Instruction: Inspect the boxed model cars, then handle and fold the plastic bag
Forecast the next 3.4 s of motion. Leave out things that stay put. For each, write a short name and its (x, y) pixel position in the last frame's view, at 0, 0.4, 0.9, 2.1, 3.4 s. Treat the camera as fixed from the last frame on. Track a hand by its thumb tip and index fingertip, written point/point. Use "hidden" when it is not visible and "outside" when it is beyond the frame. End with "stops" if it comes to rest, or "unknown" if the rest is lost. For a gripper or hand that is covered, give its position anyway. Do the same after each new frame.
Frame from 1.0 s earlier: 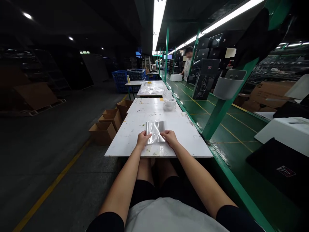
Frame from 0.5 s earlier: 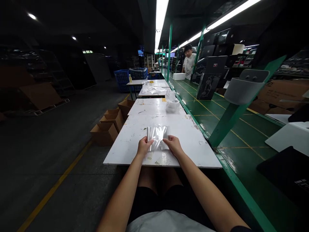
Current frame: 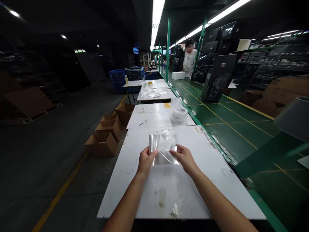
small folded clear plastic bag: (163, 149) (154, 124) (133, 103) (74, 102) (134, 85)
left hand: (159, 151)/(157, 150) (148, 123)/(149, 125) (126, 103)/(127, 107) (66, 100)/(71, 102) (132, 85)/(133, 85)
right hand: (170, 151)/(181, 154) (159, 125)/(161, 128) (137, 99)/(142, 105) (73, 100)/(88, 104) (135, 84)/(136, 86)

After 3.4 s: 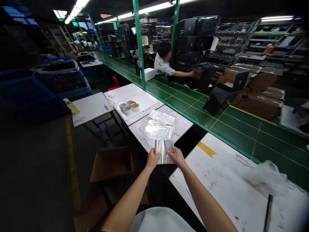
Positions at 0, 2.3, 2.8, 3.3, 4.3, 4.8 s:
left hand: (159, 151)/(158, 151) (150, 122)/(151, 124) (152, 123)/(152, 124) (148, 129)/(151, 128) (149, 147)/(151, 144) (162, 167)/(165, 166)

